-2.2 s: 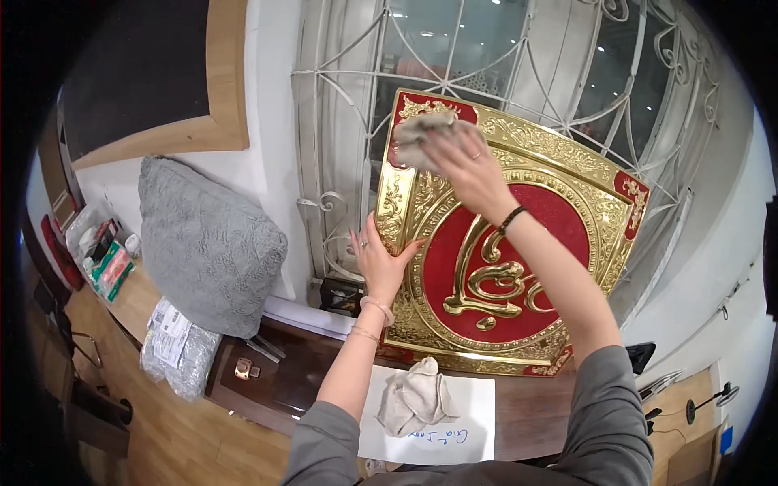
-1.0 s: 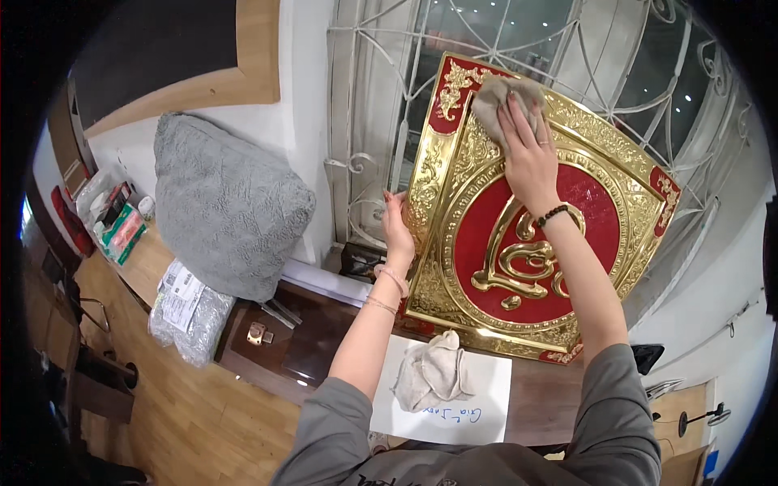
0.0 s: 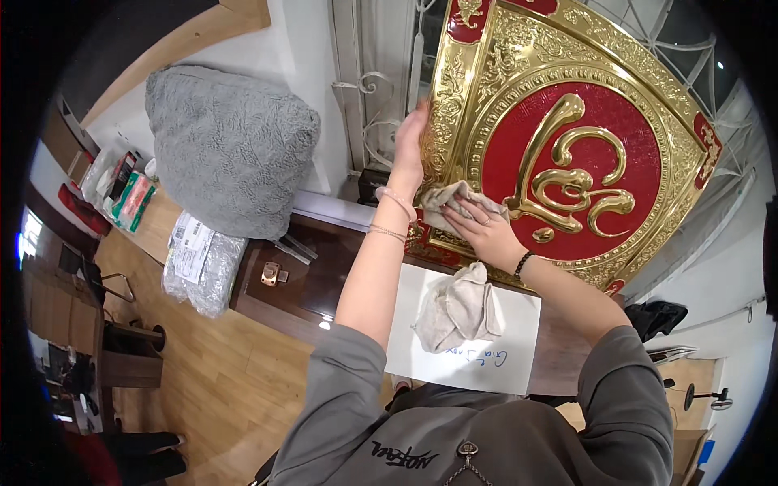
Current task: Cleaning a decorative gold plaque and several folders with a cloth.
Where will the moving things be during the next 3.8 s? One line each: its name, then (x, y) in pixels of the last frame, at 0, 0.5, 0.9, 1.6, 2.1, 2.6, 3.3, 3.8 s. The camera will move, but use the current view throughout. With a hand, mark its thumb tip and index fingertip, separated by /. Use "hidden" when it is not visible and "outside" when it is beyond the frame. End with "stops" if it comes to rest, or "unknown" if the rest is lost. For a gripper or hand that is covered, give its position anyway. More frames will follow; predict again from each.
dirty grey-beige cloth: (457, 205) (482, 247) (456, 238) (579, 281) (527, 268) (599, 282) (612, 272) (625, 253)
left hand: (414, 101)/(433, 107) (448, 118)/(438, 111) (447, 119)/(436, 109) (418, 115)/(412, 105) (410, 117)/(407, 106) (408, 117)/(404, 107) (418, 119)/(400, 103) (575, 205)/(590, 171)
right hand: (470, 234)/(450, 212) (490, 271)/(472, 254) (462, 268)/(445, 249) (582, 303)/(571, 285) (530, 291)/(520, 272) (592, 302)/(597, 280) (598, 277)/(615, 259) (612, 262)/(624, 243)

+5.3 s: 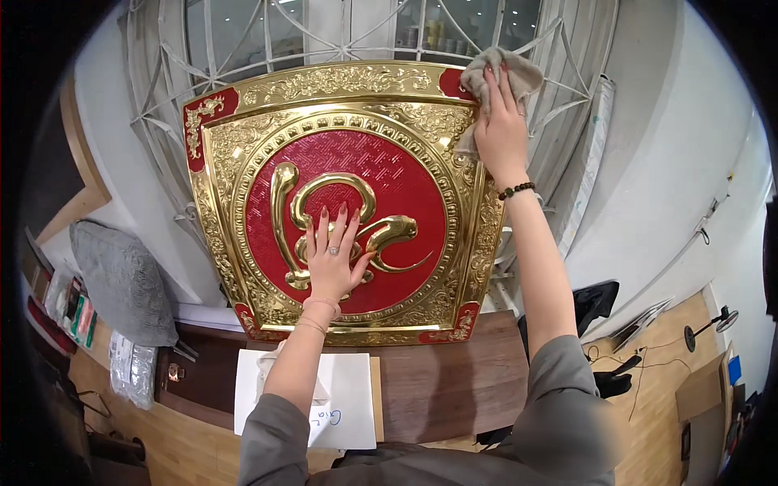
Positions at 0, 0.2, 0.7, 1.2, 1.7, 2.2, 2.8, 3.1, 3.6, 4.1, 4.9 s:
dirty grey-beige cloth: (501, 80) (470, 92) (477, 97) (251, 122) (220, 195) (254, 197) (298, 206) (371, 117) (377, 143) (358, 294) (376, 318)
right hand: (485, 115)/(487, 79) (439, 109)/(443, 73) (461, 123)/(468, 86) (269, 132)/(245, 111) (236, 207)/(210, 197) (264, 215)/(241, 190) (316, 215)/(294, 192) (356, 169)/(342, 141) (378, 185)/(358, 158) (376, 307)/(357, 297) (398, 332)/(384, 322)

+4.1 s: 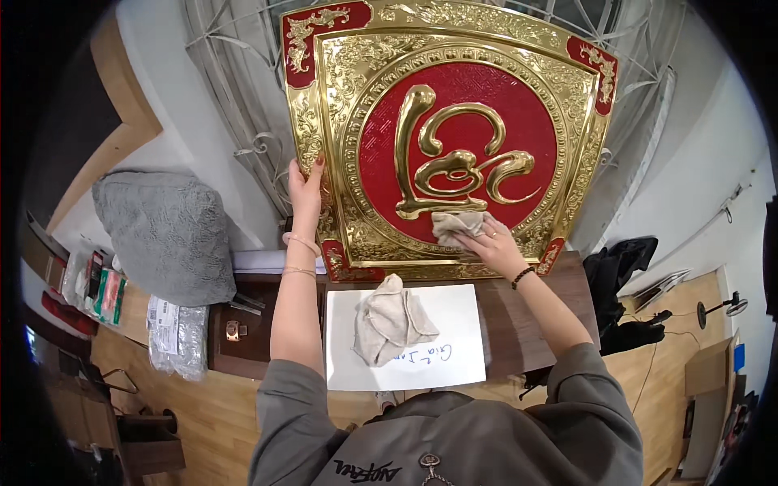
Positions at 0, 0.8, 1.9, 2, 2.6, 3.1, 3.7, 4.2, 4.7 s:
dirty grey-beige cloth: (457, 227) (467, 252) (512, 293) (531, 289) (600, 301) (577, 268) (575, 269) (598, 311) (585, 339)
left hand: (317, 157)/(313, 152) (303, 158)/(302, 151) (301, 155)/(300, 150) (299, 154)/(298, 149) (296, 155)/(296, 147) (293, 157)/(291, 150) (287, 159)/(286, 150) (293, 156)/(292, 148) (295, 207)/(284, 188)
right hand: (473, 240)/(458, 229) (487, 266)/(475, 256) (499, 312)/(503, 296) (511, 308)/(516, 292) (585, 306)/(592, 293) (566, 281)/(568, 272) (567, 287)/(564, 276) (577, 324)/(580, 310) (572, 348)/(573, 332)

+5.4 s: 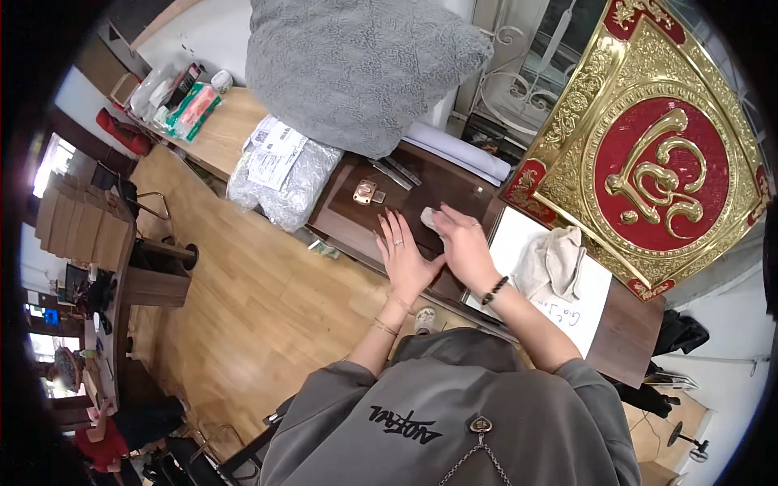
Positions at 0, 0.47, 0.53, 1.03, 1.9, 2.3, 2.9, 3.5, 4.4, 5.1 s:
dirty grey-beige cloth: (432, 219) (450, 203) (442, 219) (448, 224) stops
left hand: (441, 250)/(400, 214) (447, 256)/(397, 215) (446, 256)/(395, 216) (448, 256)/(395, 215) (449, 303)/(458, 268) (381, 297)/(386, 259) (398, 318)/(400, 282) (402, 302)/(395, 277) outside outside
right hand: (452, 234)/(440, 213) (456, 230)/(444, 209) (455, 232)/(439, 213) (454, 223)/(447, 199) (496, 434)/(499, 440) (394, 435)/(401, 443) (523, 437)/(532, 436) (527, 399)/(529, 401) (495, 402)/(506, 405) (560, 299)/(574, 286)

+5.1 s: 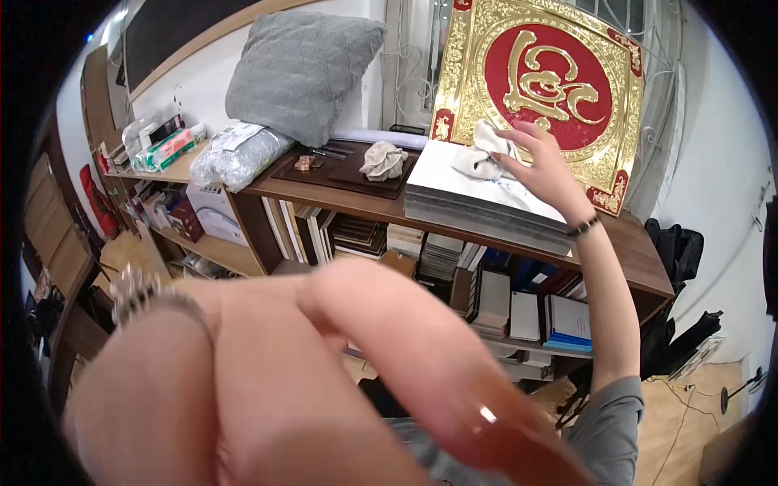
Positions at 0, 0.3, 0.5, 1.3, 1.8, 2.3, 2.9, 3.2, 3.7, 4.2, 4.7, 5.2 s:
dirty grey-beige cloth: (383, 160) (383, 160) (383, 160) (383, 160) (383, 160) (432, 151) (522, 142) (529, 132) (562, 182) (465, 198) (485, 190) (487, 164)
light cream cloth: (484, 153) (513, 155) (590, 173) (585, 184) (622, 214) (599, 214) stops
white and grey board with blue writing: (489, 179) (489, 179) (489, 179) (488, 183) (504, 188) stops
right hand: (501, 156)/(504, 136) (525, 167)/(532, 155) (599, 175)/(602, 167) (589, 184)/(600, 173) (627, 206)/(629, 199) (524, 148)/(521, 121) (565, 122)/(557, 128) (548, 103)/(539, 105) (577, 186)/(576, 177) (474, 198)/(474, 193) (497, 194)/(493, 186) (493, 171)/(484, 167)

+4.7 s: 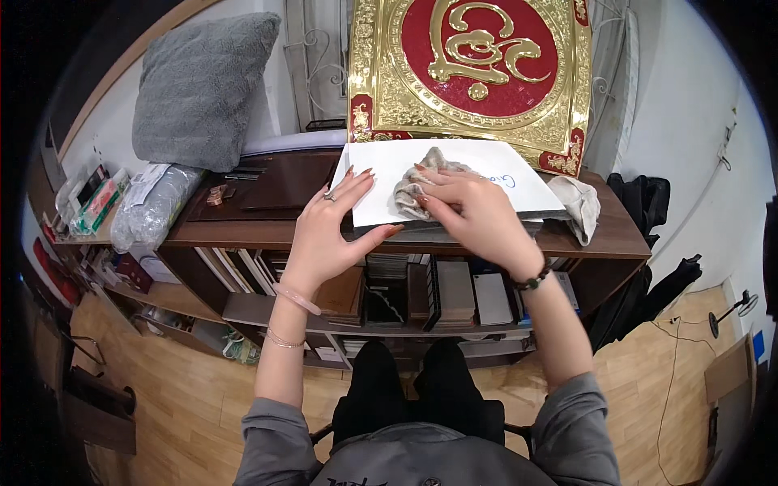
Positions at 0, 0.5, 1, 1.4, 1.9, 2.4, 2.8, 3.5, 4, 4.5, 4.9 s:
dirty grey-beige cloth: (425, 185) (425, 147) (391, 143) (361, 142) (458, 188) (471, 204) (577, 191) (563, 151) (460, 70) (478, 100) (548, 113)
white and grey board with blue writing: (452, 181) (452, 181) (452, 181) (452, 181) (452, 181) (446, 182) (478, 171) (449, 131) (443, 129) (449, 131) (460, 126)
left hand: (389, 228)/(368, 182) (394, 227)/(369, 179) (397, 225)/(368, 167) (399, 226)/(368, 161) (390, 224)/(337, 144) (379, 237)/(378, 189) (434, 186)/(440, 153) (352, 31)/(366, 54) (317, 50)/(363, 92) (360, 45)/(366, 89) (365, 42)/(377, 86)
right hand: (441, 189)/(435, 178) (433, 155)/(422, 151) (404, 149)/(394, 137) (379, 150)/(361, 139) (470, 189)/(449, 177) (480, 207)/(461, 183) (595, 184)/(588, 171) (585, 143)/(578, 128) (437, 93)/(457, 55) (470, 124)/(474, 80) (522, 126)/(535, 86)

